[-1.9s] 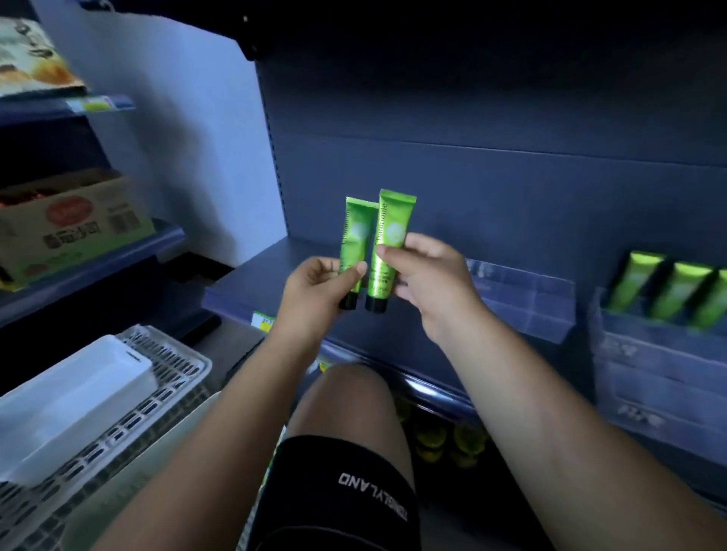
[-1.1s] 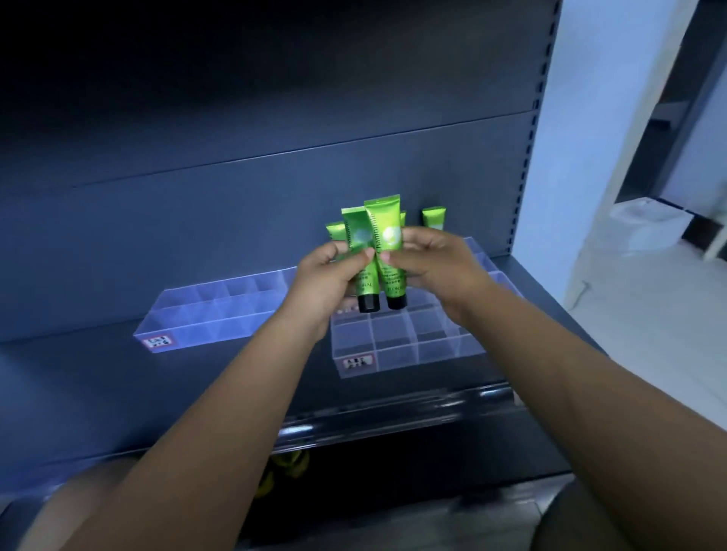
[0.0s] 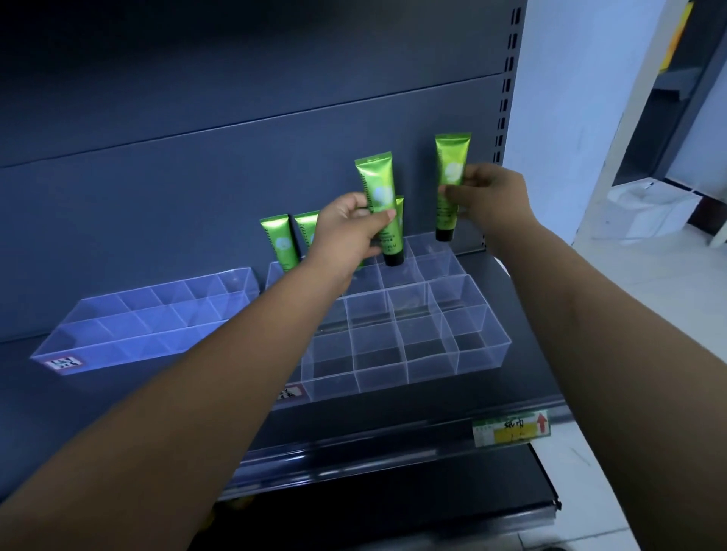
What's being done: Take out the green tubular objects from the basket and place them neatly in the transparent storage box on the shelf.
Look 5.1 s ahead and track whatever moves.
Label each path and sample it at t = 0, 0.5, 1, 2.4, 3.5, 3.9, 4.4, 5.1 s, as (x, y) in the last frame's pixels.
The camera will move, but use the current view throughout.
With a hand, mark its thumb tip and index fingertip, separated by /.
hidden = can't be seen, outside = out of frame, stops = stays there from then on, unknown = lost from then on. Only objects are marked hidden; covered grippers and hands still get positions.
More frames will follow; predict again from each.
green tube with black cap: (383, 208) (406, 217) (394, 221) (386, 230) (435, 242) stops
green tube with black cap: (450, 185) (425, 203) (419, 221) (425, 222) (424, 208) stops
left hand: (393, 217)/(384, 212) (418, 224)/(400, 222) (400, 230)/(384, 228) (393, 237)/(379, 238) (429, 244)/(422, 235) (427, 242)/(420, 232) (430, 245)/(424, 243) (393, 269)/(361, 242)
right hand: (440, 193)/(447, 184) (426, 207)/(435, 187) (429, 227)/(435, 215) (451, 226)/(440, 215) (449, 241)/(448, 232) (447, 238)/(449, 230) (453, 245)/(444, 234) (445, 243)/(482, 218)

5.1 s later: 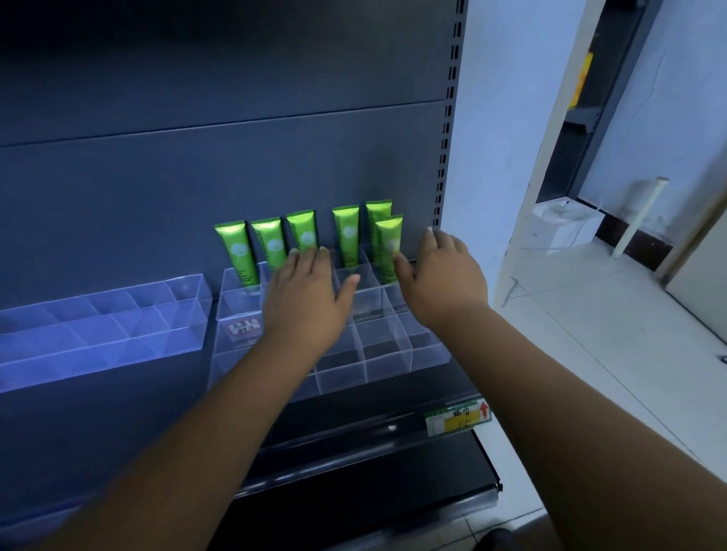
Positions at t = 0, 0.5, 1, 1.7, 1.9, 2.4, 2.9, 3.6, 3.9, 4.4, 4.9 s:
green tube with black cap: hidden hidden hidden hidden hidden hidden outside outside outside outside (75, 321)
left hand: (352, 274)/(321, 249) (5, 405)/outside unknown
right hand: (400, 250)/(431, 229) (67, 351)/(138, 280) unknown

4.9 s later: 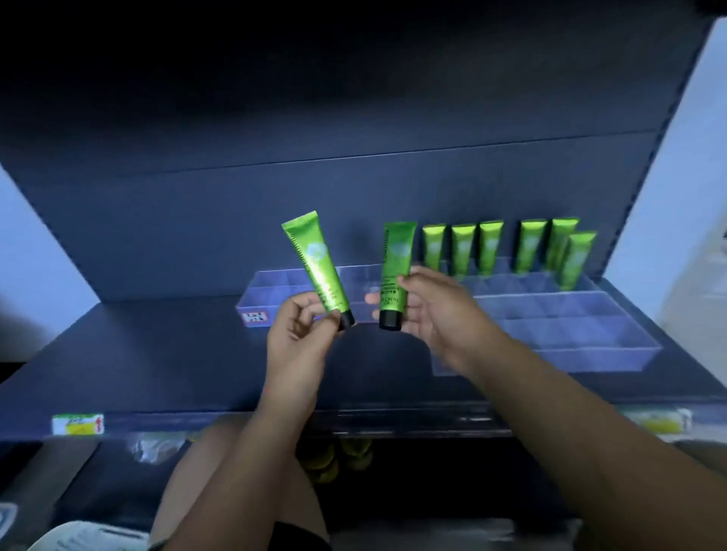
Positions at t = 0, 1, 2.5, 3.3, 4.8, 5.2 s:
green tube with black cap: (319, 268) (498, 238) (503, 247) (499, 251) (505, 251) (522, 251)
green tube with black cap: (396, 274) (582, 226) (560, 253) (555, 254) (553, 265) (553, 265)
left hand: (336, 314)/(327, 303) (502, 264)/(491, 253) (502, 263)/(495, 258) (499, 266)/(489, 253) (507, 267)/(495, 249) (517, 266)/(509, 264)
right hand: (395, 279)/(397, 280) (549, 230)/(560, 235) (556, 241)/(549, 244) (559, 233)/(547, 237) (570, 227)/(553, 228) (537, 230)/(532, 221)

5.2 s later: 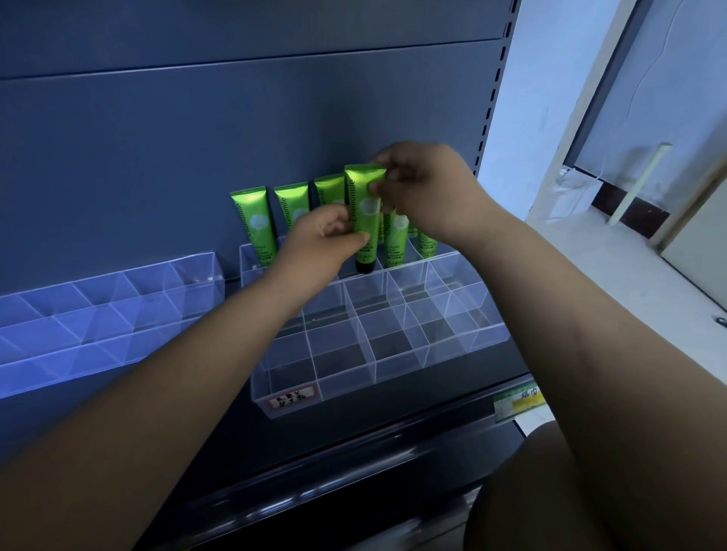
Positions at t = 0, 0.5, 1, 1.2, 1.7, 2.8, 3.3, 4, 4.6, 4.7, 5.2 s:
green tube with black cap: (365, 217) (349, 239) (350, 239) (353, 239) (350, 237) (329, 250) stops
left hand: (365, 237)/(353, 237) (346, 254)/(328, 256) (345, 248)/(329, 252) (347, 248)/(334, 250) (346, 242)/(337, 244) (322, 217)/(313, 226) outside unknown
right hand: (380, 185)/(373, 172) (367, 209)/(350, 197) (374, 206)/(354, 197) (372, 205)/(352, 191) (360, 210)/(347, 192) (348, 198)/(357, 195) (5, 344)/(70, 272) unknown

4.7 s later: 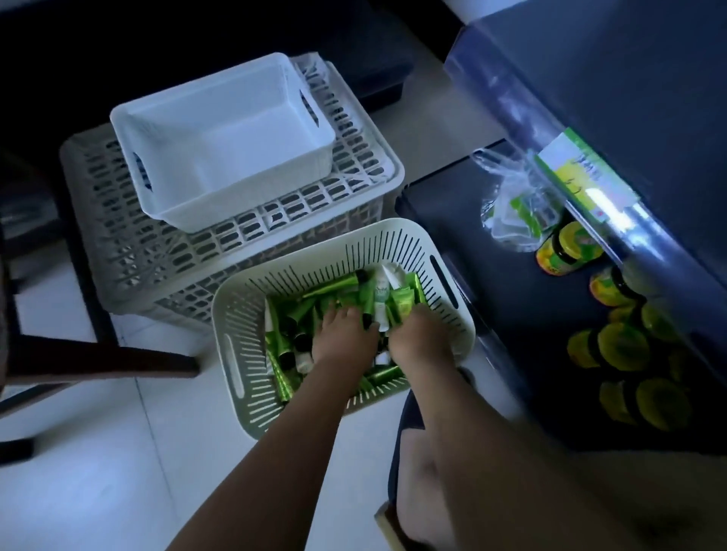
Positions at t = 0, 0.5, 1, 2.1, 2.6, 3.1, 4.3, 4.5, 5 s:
green tube with black cap: hidden (393, 308) (398, 277) hidden hidden hidden hidden hidden hidden
left hand: (374, 323)/(353, 309) (368, 312)/(362, 305) (355, 301)/(362, 292) unknown
right hand: (397, 327)/(404, 324) (392, 326)/(408, 313) (398, 276)/(390, 274) unknown

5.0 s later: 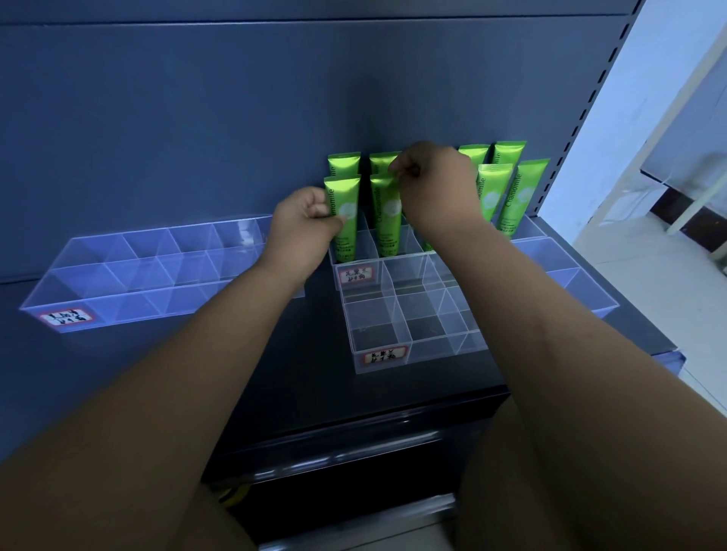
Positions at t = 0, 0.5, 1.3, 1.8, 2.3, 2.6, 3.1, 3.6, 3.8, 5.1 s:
left hand: (345, 220)/(339, 214) (344, 219)/(328, 217) (349, 218)/(330, 218) (345, 221)/(339, 214) (344, 224)/(337, 218) (350, 211)/(320, 171) outside unknown
right hand: (418, 172)/(394, 166) (423, 176)/(396, 163) (424, 176)/(396, 169) (422, 177)/(397, 163) (409, 180)/(410, 176) (376, 193)/(384, 188) (61, 345)/(145, 228) unknown

